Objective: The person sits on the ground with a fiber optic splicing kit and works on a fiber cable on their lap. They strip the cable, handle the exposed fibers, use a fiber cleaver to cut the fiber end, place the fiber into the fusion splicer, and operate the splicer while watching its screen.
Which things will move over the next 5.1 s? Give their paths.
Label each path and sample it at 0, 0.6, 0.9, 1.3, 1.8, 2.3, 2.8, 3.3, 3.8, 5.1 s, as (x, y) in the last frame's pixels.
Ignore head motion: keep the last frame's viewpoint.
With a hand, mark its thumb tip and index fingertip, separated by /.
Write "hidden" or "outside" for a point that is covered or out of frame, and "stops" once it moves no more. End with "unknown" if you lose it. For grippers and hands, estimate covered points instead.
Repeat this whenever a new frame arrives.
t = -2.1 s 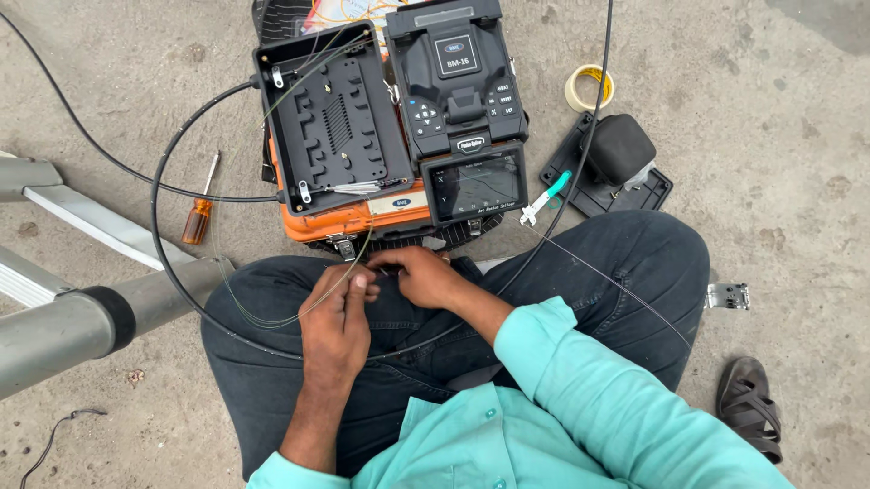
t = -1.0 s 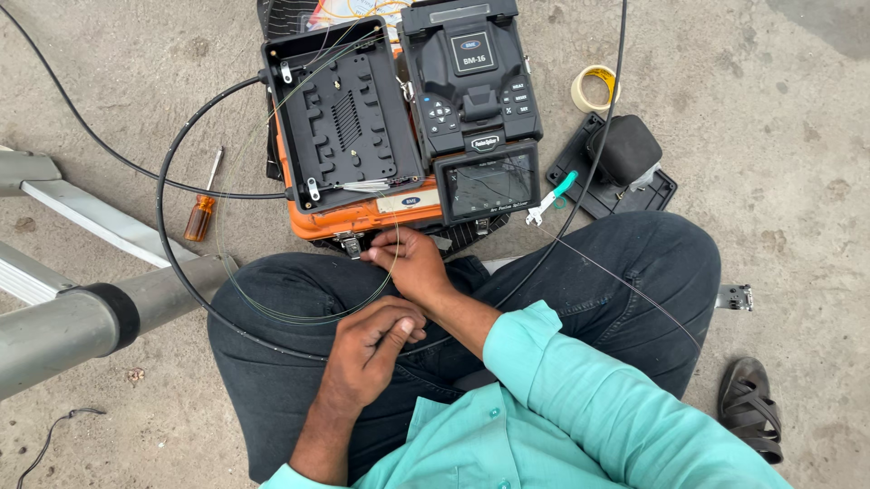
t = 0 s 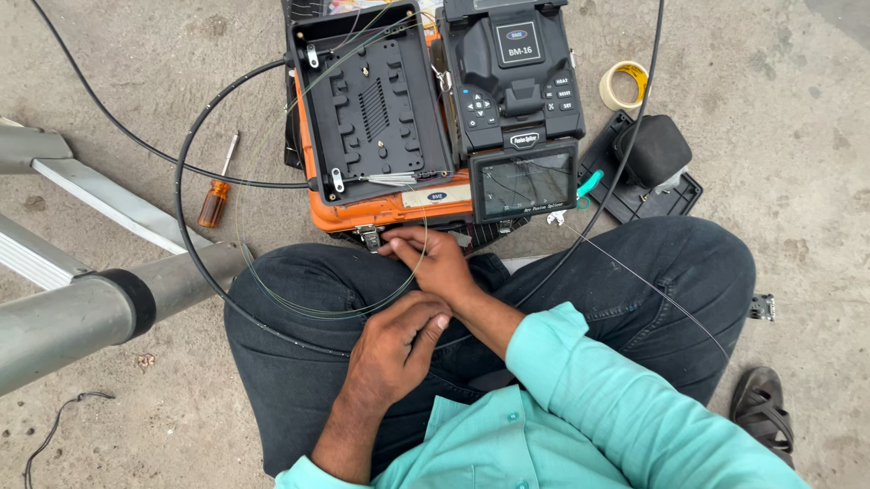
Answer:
fiber stripper with dark green handles: hidden hidden (664, 396) (664, 396) (664, 396) (664, 396) (664, 396) (664, 396) (664, 396) (702, 433)
black fusion splicer lid: (518, 50) (518, 50) (518, 50) (518, 50) (518, 50) (531, 60) (517, 129) stops
thin red optical fiber: hidden (450, 353) (457, 363) (436, 306) hidden hidden hidden hidden hidden (704, 331)
clear splice protection sleeve: hidden (492, 329) (502, 358) (489, 346) (489, 346) (489, 346) (489, 346) (489, 346) (489, 346) hidden
left hand: (446, 317)/(447, 312) (430, 365)/(450, 364) (430, 376)/(422, 335) (403, 374)/(382, 330) (491, 141)/(477, 90) (545, 73)/(540, 38) (553, 61)/(549, 23) (536, 65)/(528, 45) (803, 78)/(798, 18) (690, 348)/(693, 327)
right hand: (384, 233)/(373, 225) (490, 300)/(492, 276) (504, 345)/(499, 331) (524, 367)/(510, 339) (644, 91)/(656, 34) (576, 70)/(566, 48) (591, 59)/outside (581, 70)/(585, 68) (832, 82)/(825, 62) outside/(724, 441)

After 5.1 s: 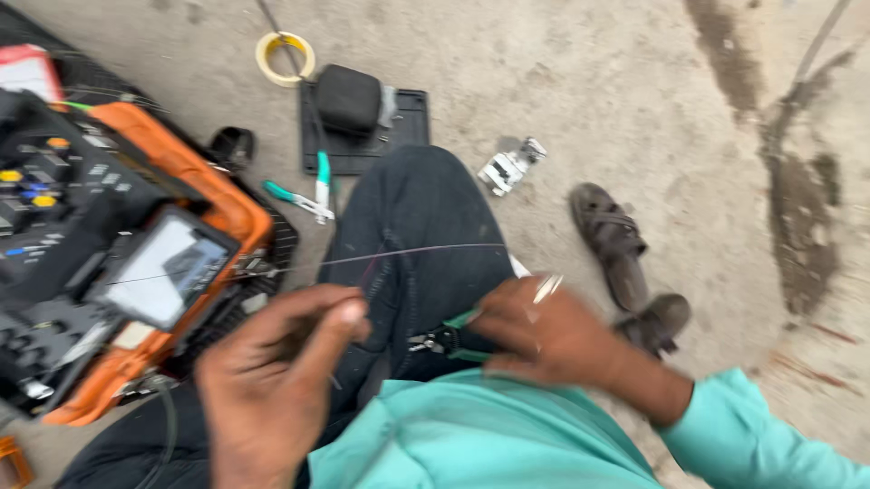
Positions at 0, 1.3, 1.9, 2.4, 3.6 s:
fiber stripper with dark green handles: (451, 340) (422, 303) (422, 304) (428, 303) (521, 251)
thin red optical fiber: (370, 278) (393, 309) (394, 306) (399, 306) (418, 318)
left hand: (352, 311)/(348, 289) (386, 326)/(377, 342) (391, 325)/(383, 336) (398, 324)/(379, 337) (405, 336)/(394, 342)
right hand: (501, 367)/(485, 322) (401, 326)/(404, 320) (398, 323)/(415, 325) (400, 324)/(419, 313) (484, 274)/(489, 267)

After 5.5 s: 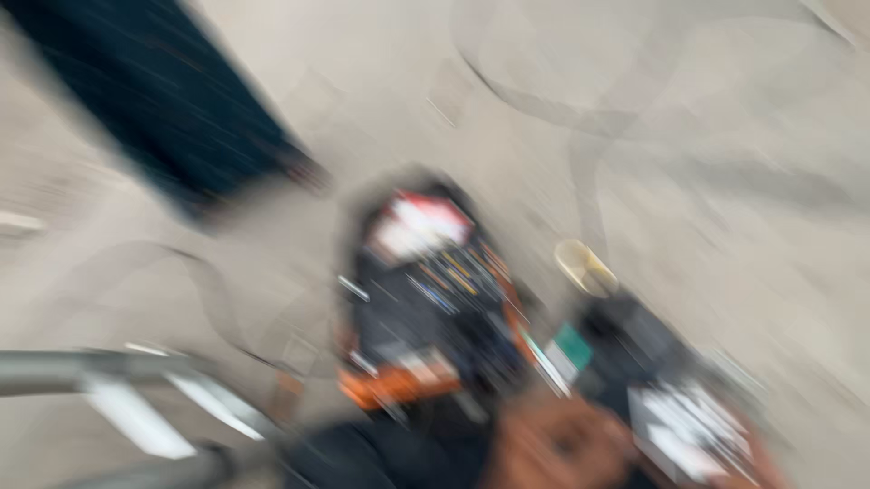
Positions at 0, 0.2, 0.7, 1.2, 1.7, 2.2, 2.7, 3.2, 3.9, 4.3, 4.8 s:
silver fiber cleaver: hidden (646, 432) (641, 456) (644, 462) (651, 468) (645, 467) (642, 467) (639, 464) (642, 443) (636, 456) (656, 458)
thin red optical fiber: hidden hidden (624, 466) (630, 468) (641, 465) hidden hidden hidden hidden hidden hidden
left hand: (621, 437)/(621, 421) (615, 468)/(617, 448) (608, 480)/(613, 457) (614, 480)/(621, 458) outside/(627, 451) (615, 481)/(602, 432) (613, 481)/(629, 456) (601, 429)/(606, 386) outside/(649, 426) outside/(648, 422) (632, 406)/(628, 367)

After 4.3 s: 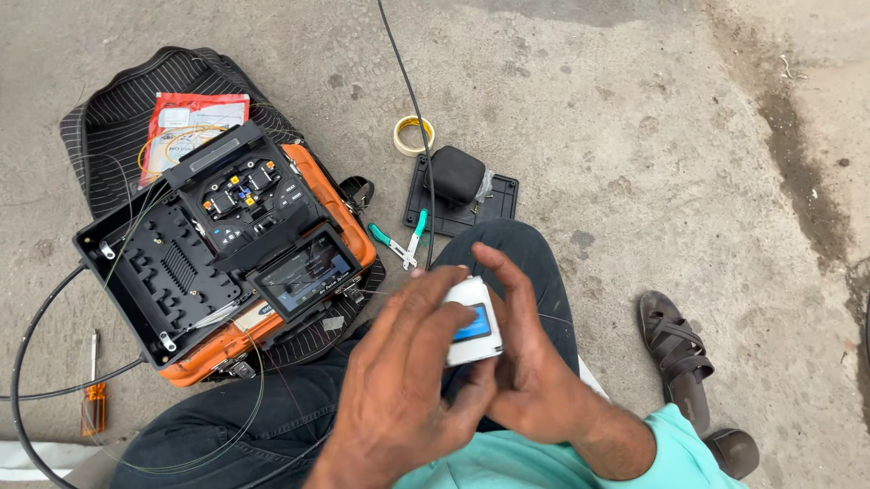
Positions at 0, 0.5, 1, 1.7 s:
silver fiber cleaver: (470, 321) (492, 308) (538, 284) (587, 249)
thin red optical fiber: hidden hidden (506, 317) (424, 255)
left hand: (488, 364)/(467, 301) (451, 286)/(441, 240) (493, 334)/(493, 317) (415, 265)/(421, 260)
right hand: (463, 383)/(481, 250) (478, 367)/(510, 249) (552, 319)/(536, 246) (555, 253)/(590, 218)

